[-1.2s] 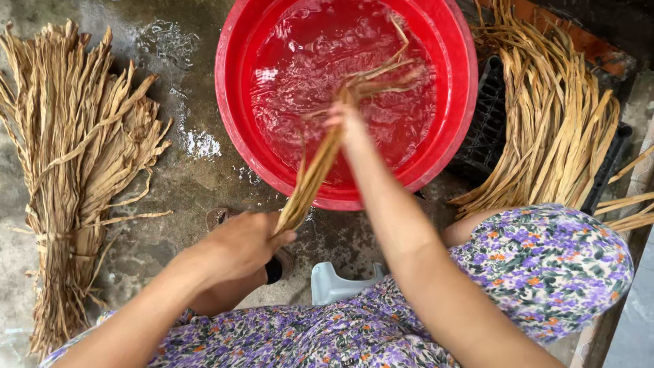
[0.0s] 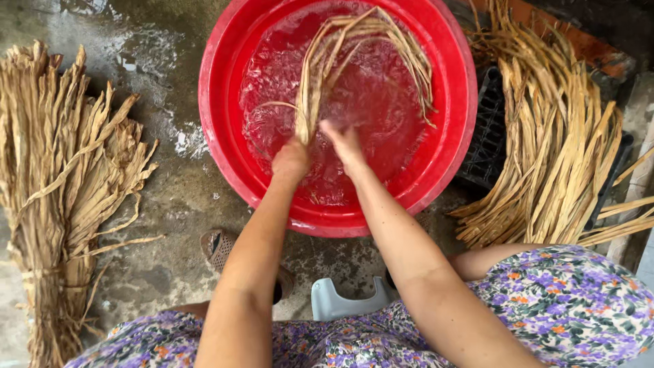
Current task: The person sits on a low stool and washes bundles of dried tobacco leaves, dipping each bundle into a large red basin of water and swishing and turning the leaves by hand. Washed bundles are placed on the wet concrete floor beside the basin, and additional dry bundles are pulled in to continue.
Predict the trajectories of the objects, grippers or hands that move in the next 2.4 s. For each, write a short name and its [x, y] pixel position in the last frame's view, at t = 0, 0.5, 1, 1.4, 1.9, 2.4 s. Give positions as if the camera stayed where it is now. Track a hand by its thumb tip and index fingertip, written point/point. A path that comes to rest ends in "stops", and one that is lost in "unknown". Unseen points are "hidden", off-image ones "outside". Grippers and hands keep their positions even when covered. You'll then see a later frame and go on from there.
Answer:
small bunch of long tan dried leaves: [332, 41] [347, 161] [320, 86] [300, 165] [326, 71] [339, 40]
left hand: [303, 155]/[296, 150] [284, 255]/[274, 237] [271, 200]/[262, 206] [217, 270]/[213, 256] [288, 164]/[278, 168] [317, 154]/[313, 158]
right hand: [321, 124]/[328, 120] [383, 89]/[376, 82] [309, 101]/[288, 111] [377, 83]/[372, 87] [307, 137]/[318, 130] [302, 137]/[309, 130]

